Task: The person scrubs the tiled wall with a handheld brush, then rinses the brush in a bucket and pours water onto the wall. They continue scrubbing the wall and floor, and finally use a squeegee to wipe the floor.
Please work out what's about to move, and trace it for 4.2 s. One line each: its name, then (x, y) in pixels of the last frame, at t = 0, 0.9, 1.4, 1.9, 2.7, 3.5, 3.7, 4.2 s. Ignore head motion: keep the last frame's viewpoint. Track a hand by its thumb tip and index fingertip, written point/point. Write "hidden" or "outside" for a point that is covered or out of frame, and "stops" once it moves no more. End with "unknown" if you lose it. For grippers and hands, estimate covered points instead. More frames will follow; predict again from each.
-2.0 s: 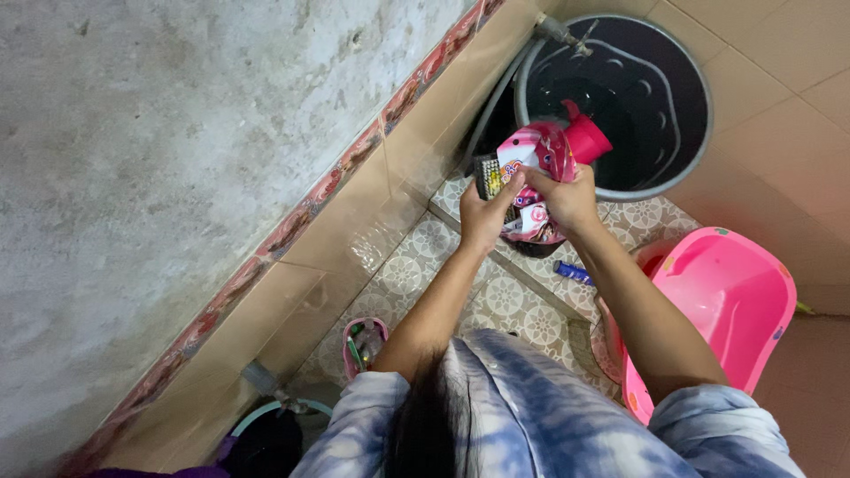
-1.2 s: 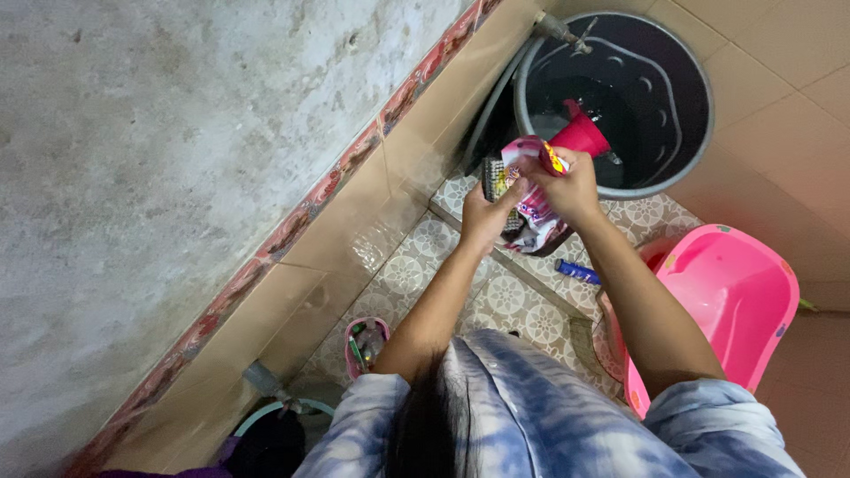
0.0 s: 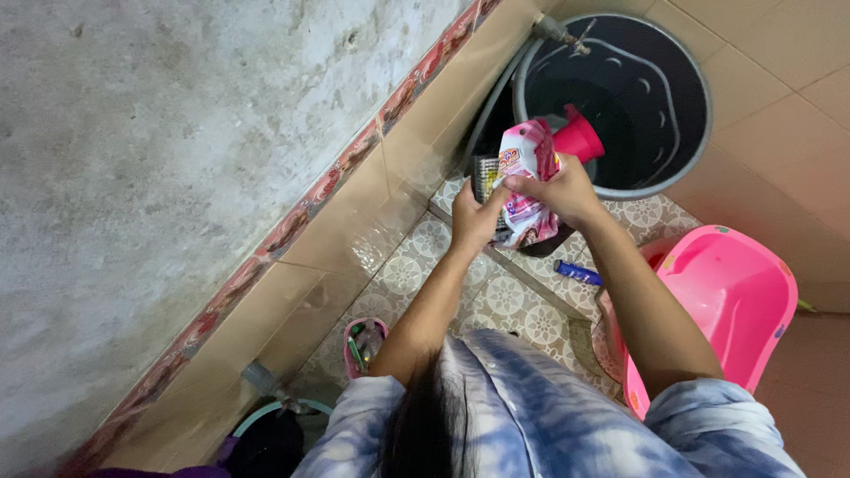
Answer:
pink and white detergent pouch: (527, 183) (501, 77) (466, 43) (462, 40) (433, 41) hidden hidden hidden
black hand scrub brush with white and yellow bristles: (486, 185) (423, 187) (417, 194) (427, 198) (651, 306) outside outside outside
left hand: (508, 186)/(500, 180) (437, 173)/(437, 177) (432, 186)/(432, 184) (443, 191)/(444, 187) (659, 276)/(674, 294) outside outside outside
right hand: (511, 180)/(517, 174) (519, 25)/(512, 46) outside outside (674, 318)/(658, 308) outside outside outside

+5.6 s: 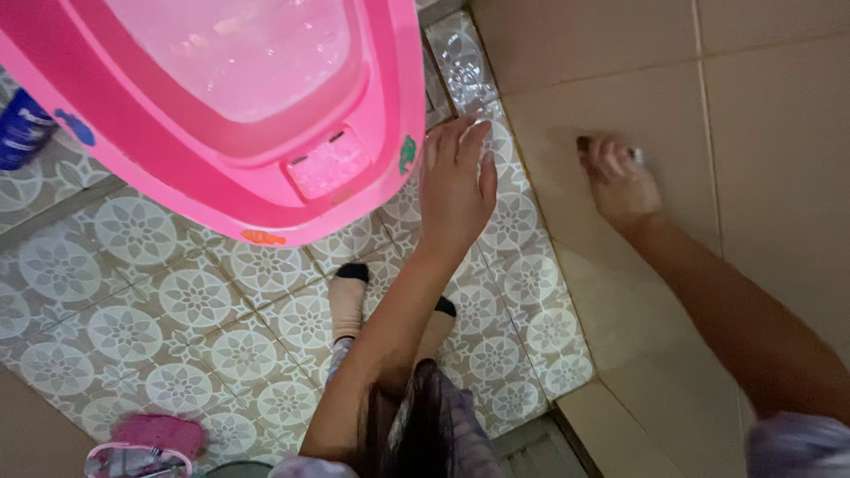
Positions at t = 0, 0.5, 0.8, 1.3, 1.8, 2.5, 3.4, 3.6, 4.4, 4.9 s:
black hand scrub brush with white and yellow bristles: (608, 151) (592, 100) (591, 98) (589, 95) (612, 4) outside outside outside (754, 364) outside
left hand: (485, 158)/(484, 125) (425, 146)/(429, 90) (421, 145)/(428, 99) (417, 139)/(427, 95) (426, 112)/(418, 69) outside (510, 72)/outside (550, 139)/(565, 66) (608, 344)/(641, 304) outside
right hand: (597, 179)/(587, 148) (577, 130)/(566, 93) (593, 11)/outside (575, 125)/(573, 96) (592, 37)/(581, 5) (535, 15)/outside outside outside (755, 402)/(725, 356) outside

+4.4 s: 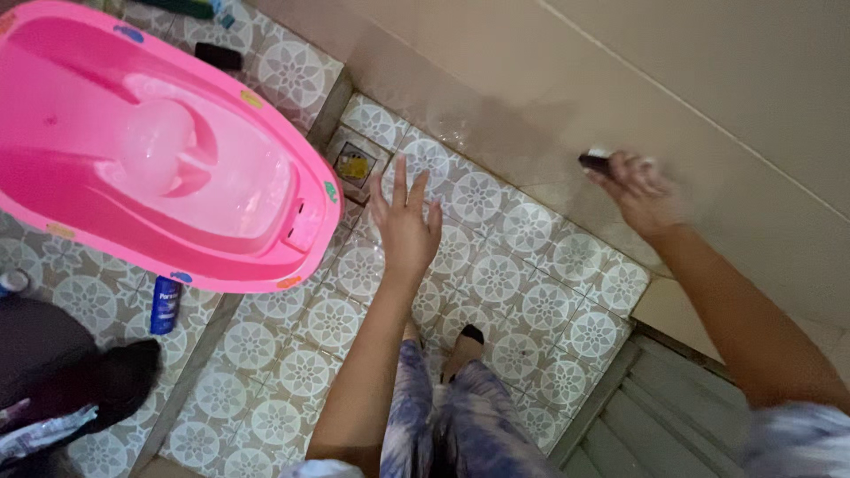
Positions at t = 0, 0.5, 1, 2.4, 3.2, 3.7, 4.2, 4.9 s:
black hand scrub brush with white and yellow bristles: (608, 166) (839, 222) outside outside outside outside (818, 345) (701, 337)
left hand: (435, 204)/(426, 174) (583, 228)/(589, 188) outside (846, 397)/outside (809, 383)/(830, 360) (795, 371)/(814, 348) (779, 363)/(798, 342) (720, 338)/(735, 321)
right hand: (627, 189)/(591, 175) (813, 234)/(810, 211) outside outside (847, 427)/outside (832, 383)/outside (806, 344)/(833, 350) (688, 342)/(700, 333)

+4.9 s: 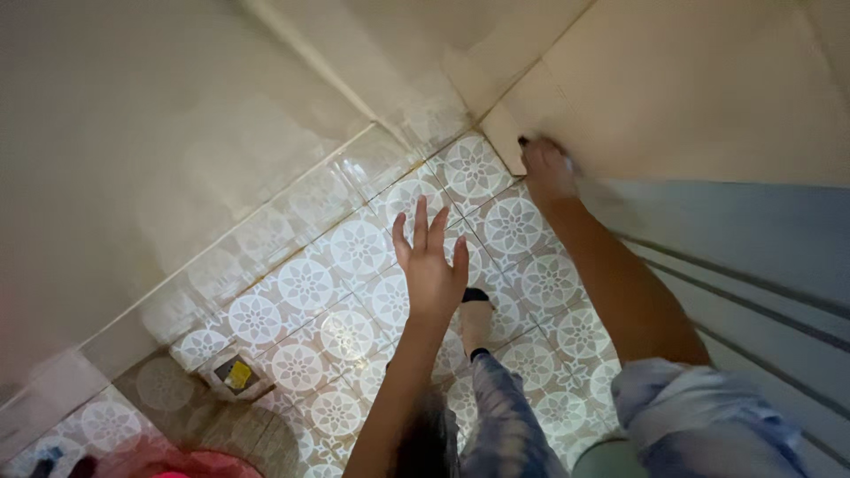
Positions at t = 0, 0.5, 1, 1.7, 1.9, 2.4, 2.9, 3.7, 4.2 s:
black hand scrub brush with white and yellow bristles: (539, 150) (528, 131) (467, 128) (414, 169) (406, 177) (413, 172) (398, 184) (398, 173) (445, 130)
left hand: (461, 241)/(446, 211) (472, 232)/(462, 205) (407, 264)/(393, 238) (366, 276)/(350, 252) (366, 273)/(349, 248) (372, 271)/(357, 248) (376, 268)/(361, 244) (366, 275)/(352, 242) (373, 262)/(353, 230)
right hand: (536, 170)/(534, 148) (522, 137)/(523, 117) (469, 126)/(488, 109) (411, 161)/(433, 148) (398, 177)/(436, 160) (409, 159)/(439, 145) (389, 184)/(425, 158) (385, 195)/(433, 168) (418, 159)/(489, 125)

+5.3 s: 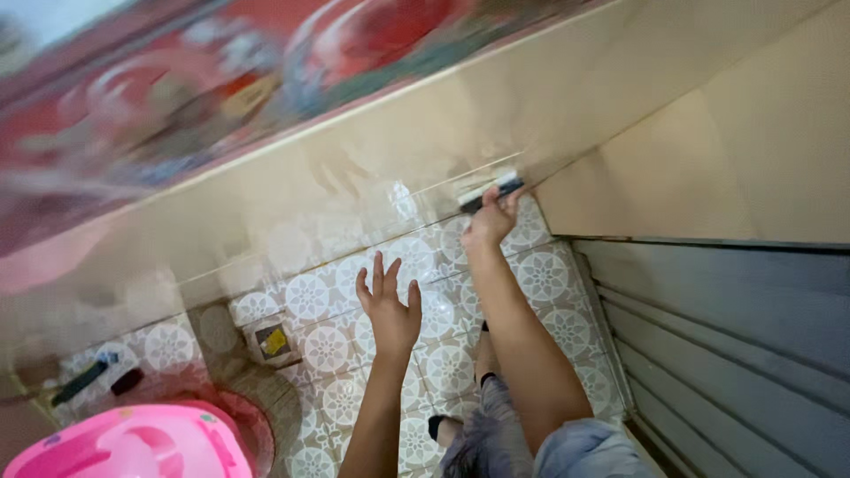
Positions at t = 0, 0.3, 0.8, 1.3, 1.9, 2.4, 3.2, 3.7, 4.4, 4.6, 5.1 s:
black hand scrub brush with white and yellow bristles: (490, 193) (439, 197) (368, 220) (251, 366) outside outside outside outside outside outside outside
long-handled green and yellow floor brush: (33, 396) (33, 396) (33, 396) (33, 396) (33, 396) (33, 396) outside outside (100, 419) (73, 437) (4, 454)
left hand: (414, 284)/(399, 262) (355, 328)/(337, 308) (302, 400)/(280, 385) (226, 475)/(205, 466) outside outside outside outside outside outside outside
right hand: (495, 180)/(526, 171) (430, 212)/(479, 198) (369, 213)/(373, 204) (254, 360)/(246, 350) outside outside outside outside (129, 418)/(142, 410) (94, 426)/(105, 410) (30, 445)/(39, 432)

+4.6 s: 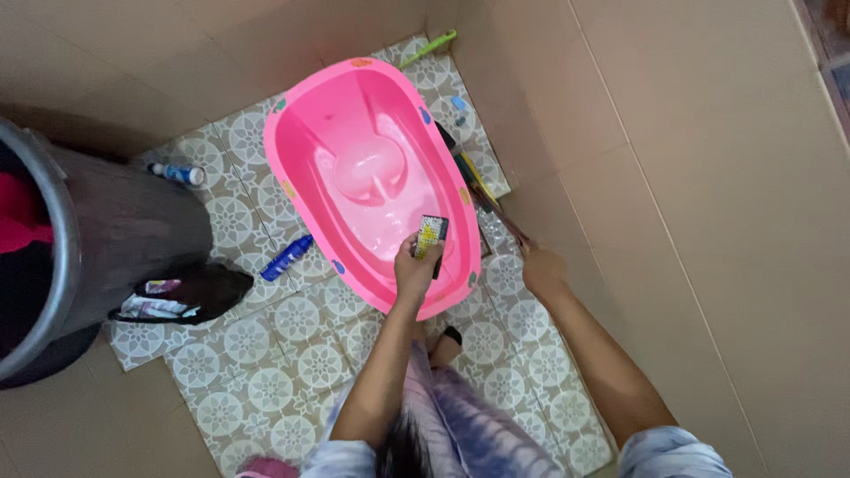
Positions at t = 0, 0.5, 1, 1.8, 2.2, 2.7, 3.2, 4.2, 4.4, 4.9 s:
black hand scrub brush with white and yellow bristles: (430, 242) (421, 213) (409, 151) (402, 182) (409, 176) (421, 176) (409, 161) (383, 125) (389, 133) (395, 150)
long-handled green and yellow floor brush: (499, 212) (492, 169) (488, 139) (468, 181) (487, 181) (508, 194) (479, 159) (471, 155) (467, 138) (480, 170)
left hand: (439, 242)/(427, 235) (429, 212)/(417, 205) (418, 151)/(406, 145) (410, 180)/(402, 176) (417, 175)/(407, 171) (428, 175)/(417, 172) (417, 160)/(407, 158) (391, 123)/(378, 123) (397, 131)/(385, 132) (403, 147)/(392, 145)
right hand: (528, 250)/(530, 246) (518, 205)/(519, 200) (520, 182)/(534, 161) (465, 204)/(476, 207) (491, 201)/(491, 206) (533, 214)/(536, 211) (489, 178)/(489, 162) (480, 174)/(478, 151) (477, 158)/(474, 136) (491, 182)/(491, 163)

